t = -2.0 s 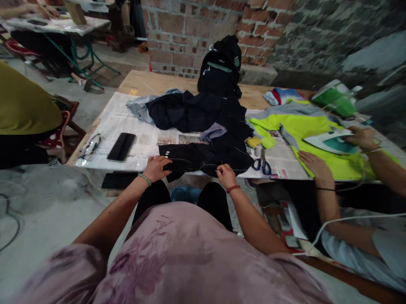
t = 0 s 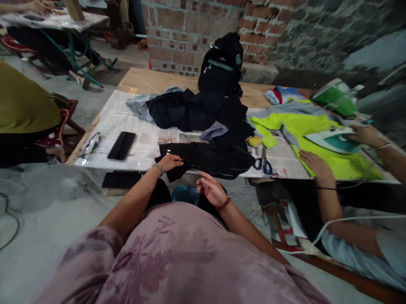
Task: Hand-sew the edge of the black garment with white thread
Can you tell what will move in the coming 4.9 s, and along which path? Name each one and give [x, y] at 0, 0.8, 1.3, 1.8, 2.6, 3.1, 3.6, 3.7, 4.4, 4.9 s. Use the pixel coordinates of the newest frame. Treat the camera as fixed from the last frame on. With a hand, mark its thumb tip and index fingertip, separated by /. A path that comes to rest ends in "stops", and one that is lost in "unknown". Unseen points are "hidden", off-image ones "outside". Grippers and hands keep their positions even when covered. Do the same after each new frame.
needle with white thread: [199, 174] [197, 172] [207, 174] [240, 174] [228, 175] [187, 173] [186, 169] [186, 170] [185, 167] [184, 167]
right hand: [201, 179]/[199, 174] [203, 171]/[200, 172] [212, 172]/[210, 174] [248, 172]/[246, 174] [236, 173]/[229, 173] [188, 176]/[186, 177] [187, 172]/[185, 173] [187, 173]/[184, 174] [185, 170]/[183, 171] [184, 169]/[183, 171]

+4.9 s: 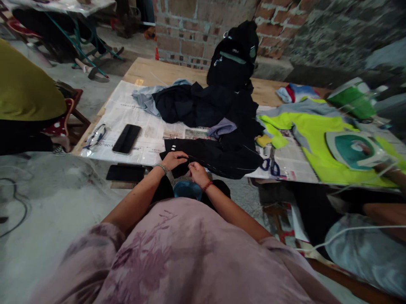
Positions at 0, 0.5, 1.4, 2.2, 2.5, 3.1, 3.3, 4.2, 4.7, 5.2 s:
needle with white thread: [189, 163] [188, 162] [190, 160] [190, 159] [190, 159] [197, 168] [202, 152] [190, 160] [190, 160] [192, 152]
right hand: [189, 166]/[187, 168] [188, 164]/[186, 165] [191, 163]/[189, 166] [189, 161]/[187, 163] [190, 160]/[188, 160] [199, 169]/[197, 167] [204, 154]/[201, 154] [189, 164]/[190, 159] [190, 162]/[190, 161] [193, 150]/[191, 152]

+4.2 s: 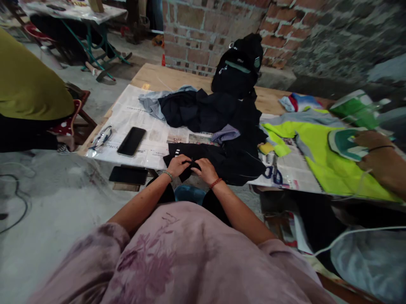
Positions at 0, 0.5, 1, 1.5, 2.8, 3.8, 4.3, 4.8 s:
needle with white thread: [193, 164] [193, 164] [195, 156] [191, 158] [193, 158] [196, 155] [195, 156] [192, 159]
left hand: [188, 163]/[191, 162] [189, 164]/[192, 163] [189, 164]/[192, 162] [188, 163]/[193, 162] [189, 161]/[190, 160] [190, 165]/[191, 165] [188, 157]/[187, 153] [189, 159]/[191, 160]
right hand: [192, 169]/[193, 164] [193, 166]/[193, 165] [197, 154]/[195, 156] [192, 159]/[191, 156] [196, 154]/[197, 154] [199, 150]/[200, 150] [197, 152]/[198, 152] [193, 155]/[194, 156]

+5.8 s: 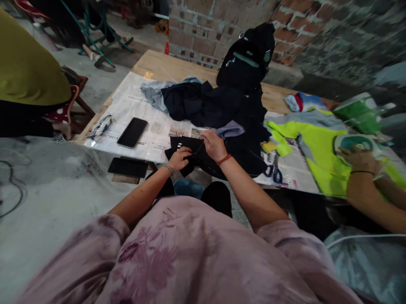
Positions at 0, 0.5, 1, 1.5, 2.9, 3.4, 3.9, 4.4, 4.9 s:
needle with white thread: [201, 140] [211, 132] [226, 126] [207, 158] [216, 160] stops
left hand: [186, 160]/[193, 156] [186, 159]/[193, 156] [186, 160]/[193, 157] [191, 153]/[191, 154] [175, 160]/[180, 153] [183, 160]/[186, 152] [183, 162]/[192, 160] [191, 160]/[190, 160] [187, 156]/[189, 157]
right hand: [203, 137]/[199, 137] [215, 130]/[208, 127] [233, 122]/[229, 121] [206, 164]/[207, 159] [216, 164]/[213, 163] stops

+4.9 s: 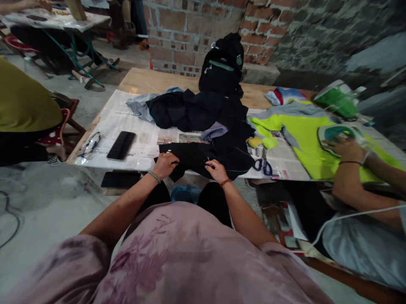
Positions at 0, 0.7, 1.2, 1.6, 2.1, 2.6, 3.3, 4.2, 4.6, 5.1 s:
needle with white thread: [207, 160] [207, 161] [207, 161] [206, 161] [225, 135] [226, 132] [182, 156] [178, 159] stops
left hand: [176, 162]/[179, 163] [175, 161]/[174, 162] [173, 160]/[174, 152] [174, 162]/[177, 161] [174, 162]/[176, 161] [174, 162]/[177, 161] [174, 163]/[178, 162] stops
right hand: [205, 166]/[204, 165] [206, 166]/[204, 165] [206, 166]/[204, 165] [210, 162]/[206, 161] [226, 130]/[227, 130] [230, 127]/[232, 126] [186, 155]/[182, 156] [181, 159]/[176, 158] [179, 157]/[179, 158] [178, 156]/[180, 162]

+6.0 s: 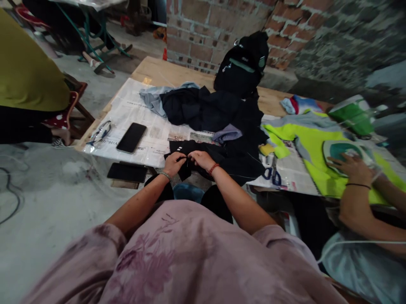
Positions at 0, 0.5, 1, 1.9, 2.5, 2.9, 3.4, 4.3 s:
needle with white thread: [188, 156] [195, 175] [204, 165] [189, 166] stops
right hand: [192, 153]/[189, 157] [198, 178]/[194, 179] [204, 167]/[202, 167] [190, 168]/[188, 171] stops

